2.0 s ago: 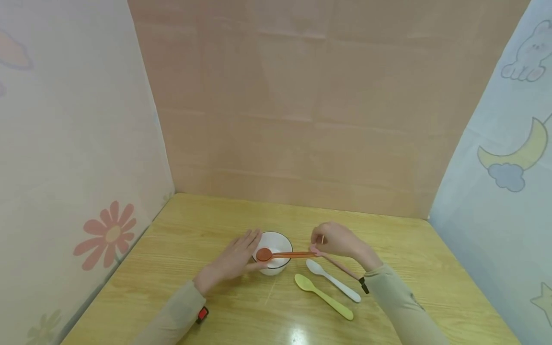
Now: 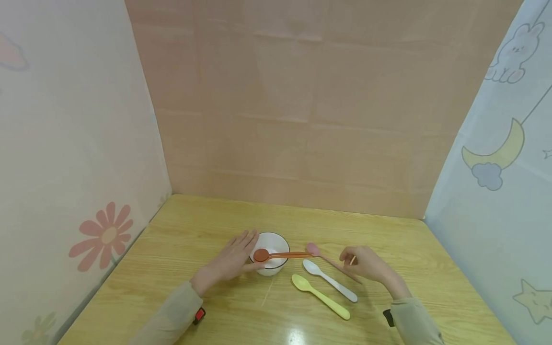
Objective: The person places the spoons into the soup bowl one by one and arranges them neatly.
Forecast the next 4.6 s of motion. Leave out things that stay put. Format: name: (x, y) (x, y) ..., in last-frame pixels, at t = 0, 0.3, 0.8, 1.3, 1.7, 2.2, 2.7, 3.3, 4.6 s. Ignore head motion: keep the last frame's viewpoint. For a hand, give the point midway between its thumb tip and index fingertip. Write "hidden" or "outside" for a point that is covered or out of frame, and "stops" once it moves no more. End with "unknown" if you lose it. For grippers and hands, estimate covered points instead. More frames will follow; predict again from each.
pink spoon: (333, 264) (333, 264) (333, 264) (332, 262) (331, 262) (332, 262) (332, 262) (332, 261) (336, 246)
right hand: (348, 269) (350, 272) (353, 276) (354, 278) (352, 279) (352, 278) (352, 278) (352, 276) (357, 257)

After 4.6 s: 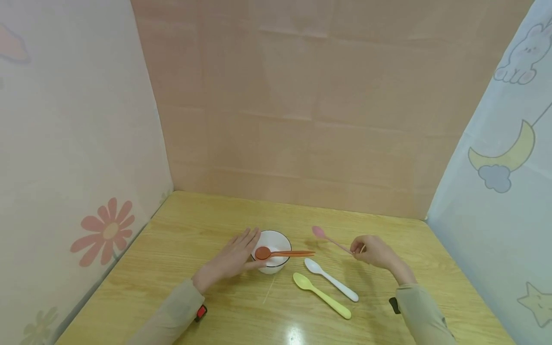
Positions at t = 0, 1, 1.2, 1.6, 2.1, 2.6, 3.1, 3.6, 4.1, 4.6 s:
pink spoon: (338, 245) (324, 234) (322, 233) (317, 232) (310, 235) (303, 237) (297, 240) (293, 242) (291, 245) (290, 247)
right hand: (359, 258) (345, 244) (342, 243) (336, 241) (331, 242) (326, 243) (321, 244) (316, 245) stops

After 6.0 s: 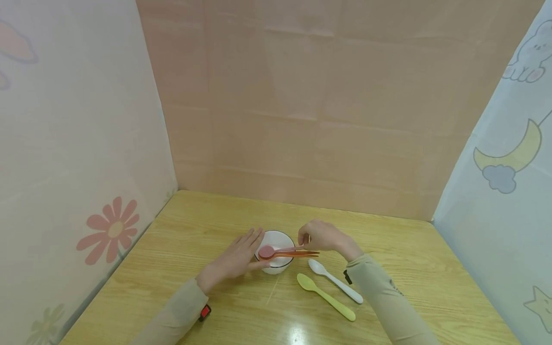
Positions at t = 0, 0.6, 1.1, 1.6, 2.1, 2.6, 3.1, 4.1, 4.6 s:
right hand: (308, 249) (315, 246) (321, 247) (328, 251) (333, 256) (337, 266) (344, 277) (347, 293) (347, 294)

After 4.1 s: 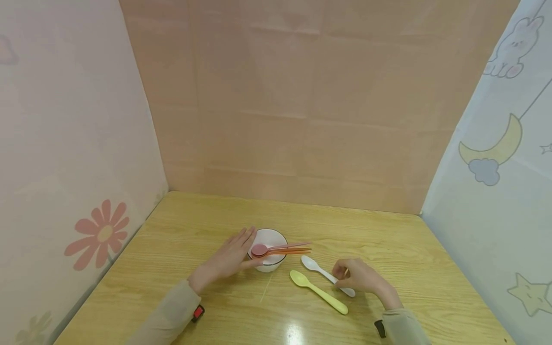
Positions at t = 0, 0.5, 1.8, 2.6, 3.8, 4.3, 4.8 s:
white spoon: (328, 275) (328, 275) (333, 269) (339, 254) (328, 238) (319, 233) (313, 233)
right hand: (339, 287) (339, 289) (345, 282) (352, 267) (342, 248) (332, 241) (327, 240)

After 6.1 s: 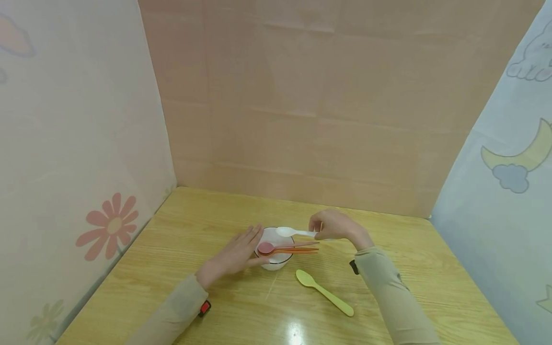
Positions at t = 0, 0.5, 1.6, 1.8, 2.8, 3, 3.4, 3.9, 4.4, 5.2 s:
white spoon: (304, 233) (297, 235) (288, 240) (288, 241) (284, 243) stops
right hand: (319, 238) (313, 239) (304, 243) (302, 244) (299, 243) (300, 241) (307, 239) (318, 239) (326, 243) (333, 259)

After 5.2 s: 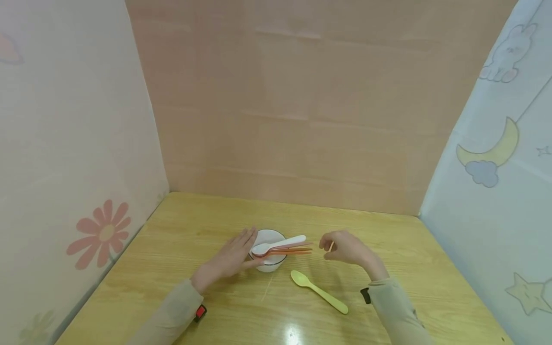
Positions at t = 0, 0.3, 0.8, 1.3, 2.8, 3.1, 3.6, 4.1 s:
yellow spoon: (319, 291) (319, 291) (319, 291) (319, 291) (320, 290) (320, 290) (327, 283) (334, 268)
right hand: (328, 257) (330, 265) (332, 277) (334, 294) (331, 303) (332, 302) (339, 296) (347, 281)

